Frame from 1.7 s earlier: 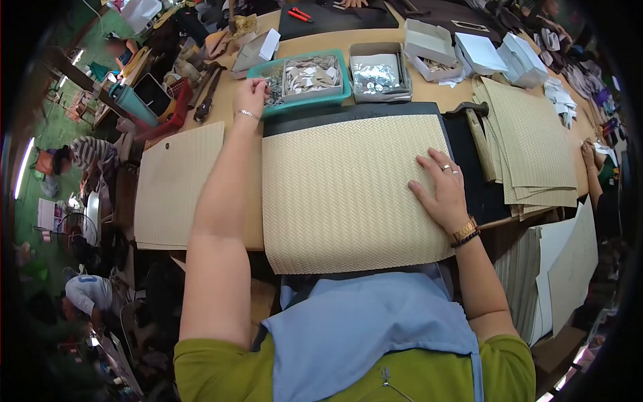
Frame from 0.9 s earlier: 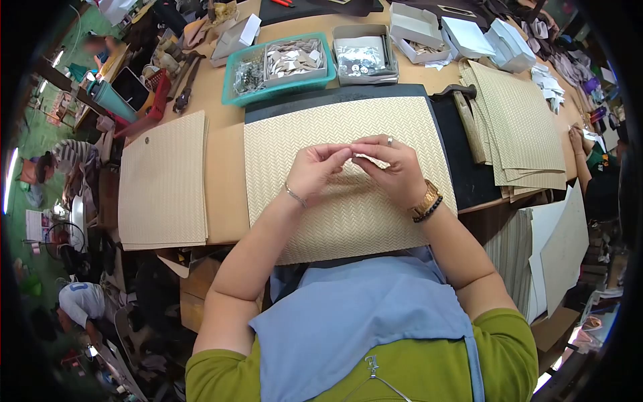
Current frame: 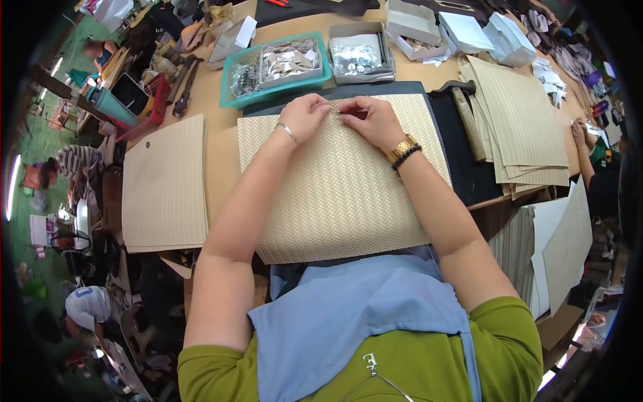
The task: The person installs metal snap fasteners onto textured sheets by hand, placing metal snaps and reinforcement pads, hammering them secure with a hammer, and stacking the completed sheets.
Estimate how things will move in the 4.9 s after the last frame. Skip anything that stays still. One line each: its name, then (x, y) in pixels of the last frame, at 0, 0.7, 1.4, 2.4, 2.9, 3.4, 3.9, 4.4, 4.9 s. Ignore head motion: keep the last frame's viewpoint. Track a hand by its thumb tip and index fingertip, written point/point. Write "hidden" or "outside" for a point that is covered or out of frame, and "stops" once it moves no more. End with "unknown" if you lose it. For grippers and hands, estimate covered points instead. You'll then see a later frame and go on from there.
beige woven sheet with white backing: (342, 176) (343, 176) (346, 196) (333, 193) (335, 198) (328, 194) (329, 199) (338, 201) (337, 202)
small square reinforcement pad: hidden hidden hidden hidden hidden hidden (314, 94) (346, 163) (340, 154)
left hand: (327, 107)/(323, 106) (329, 108)/(325, 107) (340, 184)/(338, 179) (344, 168)/(340, 167) (348, 174)/(342, 167) (347, 169)/(343, 166) (345, 172)/(339, 151) (338, 166)/(337, 152) (333, 159)/(336, 151)
right hand: (343, 118)/(341, 109) (337, 122)/(338, 116) (359, 183)/(355, 178) (347, 66)/(349, 63) (361, 63)/(361, 59) (296, 61)/(291, 57) (324, 93)/(323, 87) (352, 161)/(351, 157) (324, 66)/(322, 60)

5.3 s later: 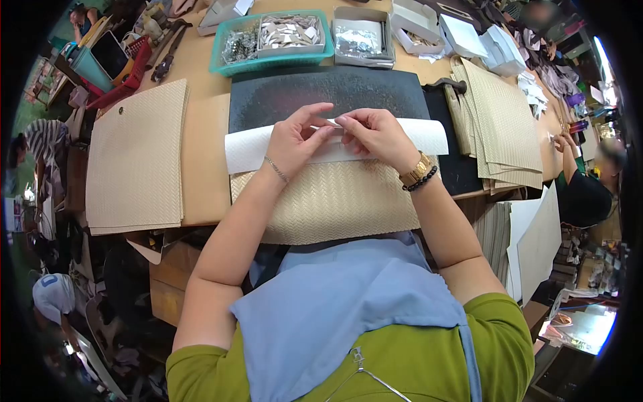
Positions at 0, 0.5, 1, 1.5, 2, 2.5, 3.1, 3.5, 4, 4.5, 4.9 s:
wooden-handled hammer: (458, 112) (458, 112) (458, 112) (458, 112) (458, 112) (458, 112) (458, 112) (458, 112) (458, 112) (474, 104) (403, 163)
small square reinforcement pad: (334, 123) (344, 139) (342, 140) (342, 139) hidden hidden hidden hidden hidden hidden hidden
small silver metal washer: hidden hidden hidden hidden hidden hidden (361, 37) (341, 139) stops
left hand: (331, 131)/(330, 112) (334, 145)/(339, 138) (335, 141)/(335, 122) (334, 138)/(333, 122) (340, 146)/(339, 144) (342, 145)/(337, 143) (341, 145)/(338, 142) (340, 153)/(336, 121) (338, 146)/(339, 140) stops
right hand: (341, 122)/(338, 128) (349, 141)/(345, 136) (348, 140)/(351, 135) (347, 141)/(352, 135) (361, 75)/(361, 70) (345, 49)/(346, 46) (360, 39)/(360, 37) (344, 137)/(341, 133) (415, 105)/(414, 97) (462, 119)/(459, 119) (408, 198)/(415, 157)

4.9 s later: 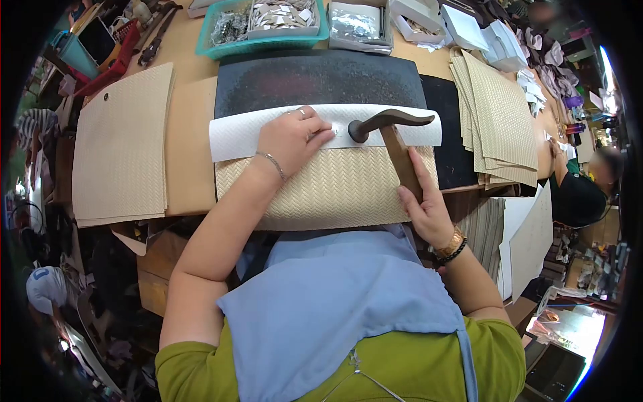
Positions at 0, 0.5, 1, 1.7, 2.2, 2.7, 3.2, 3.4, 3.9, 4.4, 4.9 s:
beige woven sheet with white backing: (325, 167) (324, 167) (325, 167) (325, 168) (330, 165) (315, 142) (109, 151) (121, 151) (117, 144) stops
beige woven sheet with white backing: (501, 109) (501, 109) (501, 109) (501, 109) (501, 109) (501, 109) (501, 109) (501, 109) (501, 109) (507, 120) (463, 125)
wooden-handled hammer: (398, 154) (382, 149) (374, 132) (385, 141) (464, 101) (456, 108) stops
round metal snap: hidden hidden hidden hidden hidden (321, 77) (108, 97) stops
left hand: (330, 134)/(327, 129) (326, 135)/(324, 129) (331, 143)/(323, 95) (331, 146)/(319, 90) (243, 124)/(239, 101) (233, 144)/(235, 134) (77, 150)/(48, 150) (118, 151)/(91, 156) (112, 150)/(89, 151) (113, 140)/(89, 140) (271, 137)/(295, 133)
right hand: (402, 191)/(411, 148) (392, 184)/(396, 142) (398, 169)/(382, 129) (396, 178)/(394, 140) (469, 124)/(476, 103) (404, 147)/(406, 125) (383, 154)/(384, 135) (383, 155)/(386, 136) (381, 152)/(382, 134) (482, 118)/(499, 114) (426, 132)/(411, 124)

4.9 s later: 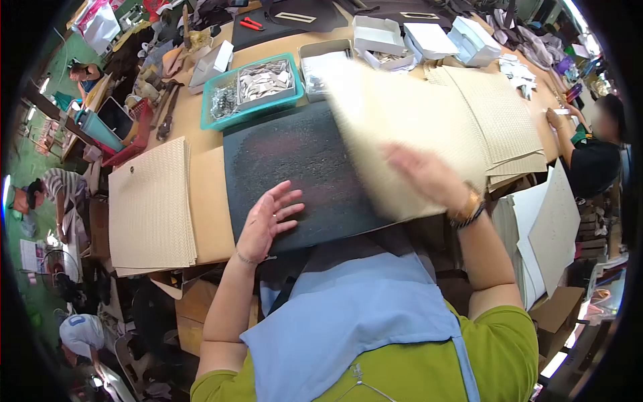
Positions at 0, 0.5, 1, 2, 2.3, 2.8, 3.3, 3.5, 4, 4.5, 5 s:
beige woven sheet with white backing: (412, 141) (317, 198) (318, 185) (318, 185) (318, 185) (325, 184) (326, 183) (327, 184) (336, 192) (322, 202) (303, 200)
round metal snap: hidden hidden hidden (326, 168) (316, 160) (314, 133) (311, 135) (309, 137) hidden hidden hidden
left hand: (264, 192)/(287, 184) (244, 217)/(241, 199) (223, 110)/(222, 105) (322, 169)/(322, 156) (312, 161)/(309, 145) (301, 142)/(293, 127) (304, 132)/(300, 132) (304, 134)/(300, 133) (306, 171)/(302, 159) (229, 133)/(227, 100) (317, 168)/(312, 166)
right hand: (390, 158)/(383, 153) (387, 179)/(387, 158) (383, 175)/(384, 155) (332, 178)/(327, 163) (322, 167)/(318, 158) (319, 139)/(317, 131) (317, 142)/(315, 136) (313, 145)/(313, 138) (323, 159)/(322, 156) (337, 174)/(329, 169) (287, 74)/(283, 72)

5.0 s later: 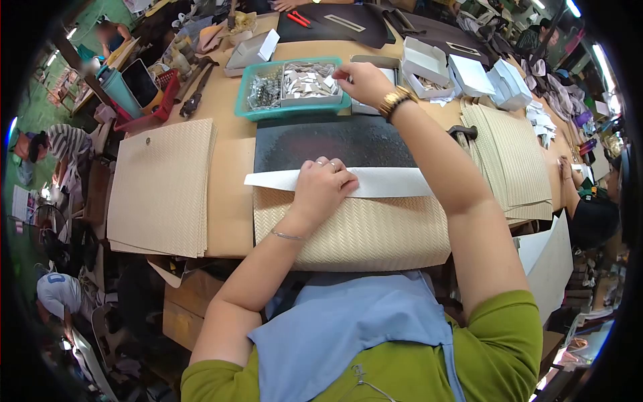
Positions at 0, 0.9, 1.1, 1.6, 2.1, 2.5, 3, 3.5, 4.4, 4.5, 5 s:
beige woven sheet with white backing: (350, 216) (340, 214) (343, 216) (346, 217) (355, 220) (354, 220) (351, 220) (348, 218) (357, 217) (362, 216) (383, 222)
small white square reinforcement pad: hidden hidden (327, 75) (358, 170) (354, 178) (353, 176) (353, 179) (353, 180) (401, 144) stops
left hand: (355, 183)/(350, 180) (355, 183)/(348, 182) (355, 183)/(349, 183) (353, 190)/(352, 166) (351, 181)/(351, 174) (344, 177)/(347, 170) (347, 178)/(347, 166) (346, 178)/(345, 164) (353, 184)/(349, 183) (353, 184)/(349, 182) (394, 88)/(389, 85)
right hand: (340, 80)/(335, 77) (327, 74)/(322, 71) (333, 74)/(328, 71) (367, 178)/(363, 171) (365, 186)/(360, 176) (359, 180)/(358, 170) (359, 178)/(364, 174) (358, 180)/(363, 173) (406, 148)/(402, 142) (399, 169)/(400, 163) (400, 176)/(402, 170)

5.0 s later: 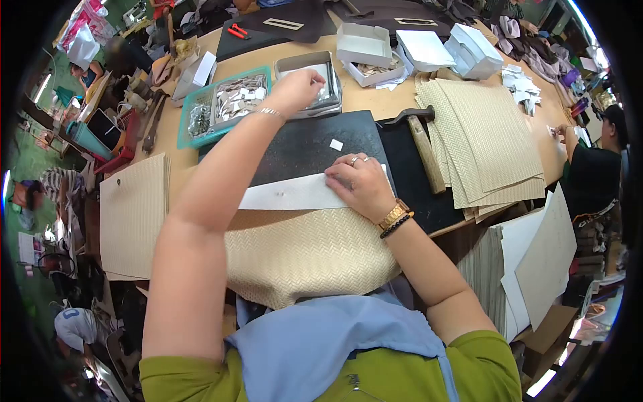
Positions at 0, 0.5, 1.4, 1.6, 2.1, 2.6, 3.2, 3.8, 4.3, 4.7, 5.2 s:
beige woven sheet with white backing: (303, 238) (315, 235) (307, 242) (302, 245) (299, 245) (300, 243) (300, 243) (300, 243) (300, 243) (300, 243) (294, 248)
wooden-handled hammer: (423, 146) (423, 146) (423, 146) (423, 146) (423, 146) (423, 146) (411, 107) (381, 118) (408, 143) stops
dark metal punch rod: (330, 80) (333, 81) (321, 88) (330, 124) (332, 129) (339, 130) (339, 130) (339, 132) (312, 108) (320, 83) (313, 99)
left hand: (321, 85)/(319, 82) (327, 75)/(317, 64) (326, 94)/(324, 87) (333, 130)/(332, 120) (335, 135)/(333, 126) (341, 140)/(336, 128) (341, 140)/(337, 128) (342, 139)/(337, 128) (317, 111)/(316, 110) (320, 92)/(314, 84) (279, 198)/(276, 188)
right hand: (332, 182)/(333, 175) (332, 181)/(336, 175) (330, 182)/(335, 176) (329, 182)/(334, 176) (329, 182)/(333, 175) (348, 161)/(353, 154) (400, 137)/(404, 132) (383, 154)/(390, 139) (336, 149)/(340, 138) (334, 150)/(336, 142) (339, 136)/(340, 131)

